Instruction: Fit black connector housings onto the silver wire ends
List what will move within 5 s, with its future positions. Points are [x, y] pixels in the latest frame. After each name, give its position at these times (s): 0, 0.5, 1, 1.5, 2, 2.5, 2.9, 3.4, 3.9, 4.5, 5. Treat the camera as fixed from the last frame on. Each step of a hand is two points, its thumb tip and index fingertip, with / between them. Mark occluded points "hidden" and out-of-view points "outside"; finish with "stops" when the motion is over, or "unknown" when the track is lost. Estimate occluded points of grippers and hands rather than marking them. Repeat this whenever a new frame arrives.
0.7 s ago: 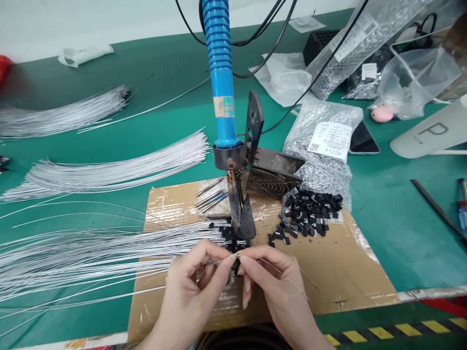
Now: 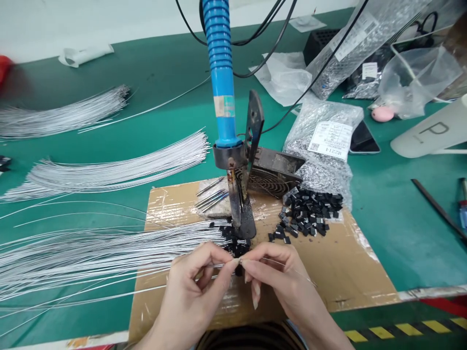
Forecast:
small bunch of silver-white wires: [217, 265] [216, 262] [213, 260] [213, 257] [213, 258] [214, 259] [216, 260] [215, 260] [216, 258] [217, 257] [217, 250]
thin solder wire: [296, 276] [290, 274] [297, 273] [303, 271] [308, 269] [297, 274] [291, 278] [287, 277] [288, 275] [287, 275] [271, 253]
small black connector housing: [240, 262] [239, 256] [237, 253] [238, 251] [238, 252] [238, 251] [241, 254] [241, 254] [242, 253] [242, 252] [239, 246]
small black connector housing: hidden hidden hidden [286, 238] [268, 243] [243, 241] [240, 244] [240, 244] [240, 243] [240, 243] [239, 239]
left hand: [232, 261]/[231, 275] [234, 256]/[232, 269] [231, 254]/[232, 262] [230, 252]/[232, 259] [229, 253]/[231, 260] [231, 251]/[233, 262] [238, 255]/[239, 264] [236, 253]/[239, 264] [237, 251]/[240, 263] [239, 250]/[241, 263] [236, 243]/[235, 253]
right hand: [243, 261]/[243, 271] [245, 256]/[241, 267] [275, 246]/[245, 252] [288, 242]/[288, 242] [271, 245]/[269, 246] [250, 247]/[243, 246] [246, 247]/[238, 243] [247, 248]/[239, 242] [248, 248]/[240, 243] [247, 247]/[240, 242] [273, 247]/[264, 233]

